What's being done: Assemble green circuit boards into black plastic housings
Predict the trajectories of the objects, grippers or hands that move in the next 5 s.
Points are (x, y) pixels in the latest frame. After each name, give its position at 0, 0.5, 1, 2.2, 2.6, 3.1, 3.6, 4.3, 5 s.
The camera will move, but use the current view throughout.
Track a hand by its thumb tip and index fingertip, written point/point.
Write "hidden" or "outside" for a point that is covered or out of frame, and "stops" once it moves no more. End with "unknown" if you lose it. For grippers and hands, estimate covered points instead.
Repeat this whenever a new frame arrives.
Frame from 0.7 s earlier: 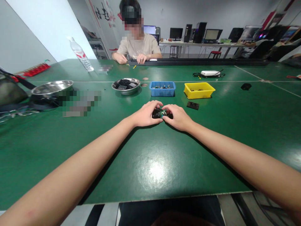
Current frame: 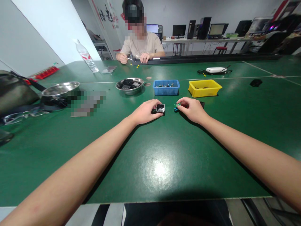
black rectangular plastic frame: (202, 105) (202, 105) (202, 105) (202, 105) (202, 105) (202, 105) (202, 105) (187, 108) (188, 108)
small black plastic cover plate: (202, 104) (202, 104) (202, 104) (202, 104) (202, 104) (202, 104) (202, 104) (188, 107) (190, 107)
right hand: (177, 107)/(176, 106) (177, 109)/(174, 107) (178, 107)/(175, 107) (174, 116)/(174, 111) (174, 115)/(172, 110) (174, 116)/(172, 107) (182, 115)/(171, 105) (183, 112)/(180, 107) (188, 109)/(181, 104)

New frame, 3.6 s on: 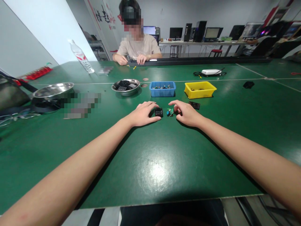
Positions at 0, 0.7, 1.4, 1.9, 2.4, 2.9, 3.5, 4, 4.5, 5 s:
black rectangular plastic frame: (195, 105) (182, 110) (183, 110) (180, 109) stops
small black plastic cover plate: (196, 105) (183, 108) (186, 108) (182, 108) (184, 109) (182, 110) (183, 109) stops
right hand: (179, 116)/(168, 107) (180, 113)/(177, 108) (184, 111)/(177, 106) (178, 111)/(175, 109) (185, 112)/(176, 108) (177, 113)/(173, 110) (176, 111)/(172, 107) (181, 112)/(176, 106) (182, 110)/(176, 102) (178, 110)/(176, 107)

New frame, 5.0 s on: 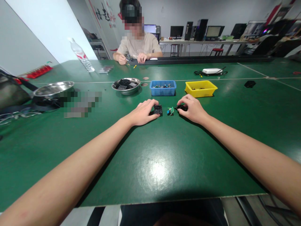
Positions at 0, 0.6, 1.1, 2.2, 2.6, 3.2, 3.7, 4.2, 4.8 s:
black rectangular plastic frame: (181, 108) (187, 103) stops
small black plastic cover plate: (183, 107) (189, 102) hidden (195, 104) stops
right hand: (179, 110)/(177, 107) (182, 102)/(182, 100) (192, 101)/(189, 101) (171, 116)/(166, 109) (173, 115)/(169, 111) stops

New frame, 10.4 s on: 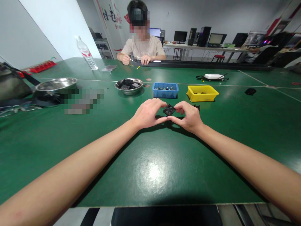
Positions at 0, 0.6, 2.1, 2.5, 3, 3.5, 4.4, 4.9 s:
left hand: (171, 119)/(165, 108) (165, 116)/(168, 107) stops
right hand: (168, 117)/(174, 113) (170, 116)/(169, 106) (170, 116)/(171, 106) (172, 115)/(171, 107) (173, 113)/(176, 116) (173, 113)/(175, 118) (169, 118)/(166, 109) (170, 116)/(167, 107)

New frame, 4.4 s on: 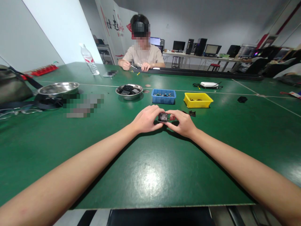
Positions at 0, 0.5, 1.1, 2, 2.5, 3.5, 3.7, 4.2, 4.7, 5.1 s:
black plastic housing: (163, 117) (163, 116) (164, 117) (158, 114) (159, 116) stops
left hand: (162, 122)/(164, 114) (163, 121)/(164, 113) (163, 121)/(164, 114) (157, 117)/(158, 111) (158, 119)/(160, 113) stops
right hand: (167, 123)/(164, 114) (168, 121)/(165, 113) (168, 122)/(165, 113) (168, 124)/(169, 121) (168, 123)/(169, 119) (168, 121)/(168, 118) (169, 121)/(167, 117) (168, 122)/(170, 118) (169, 122)/(171, 120) (170, 123)/(170, 123)

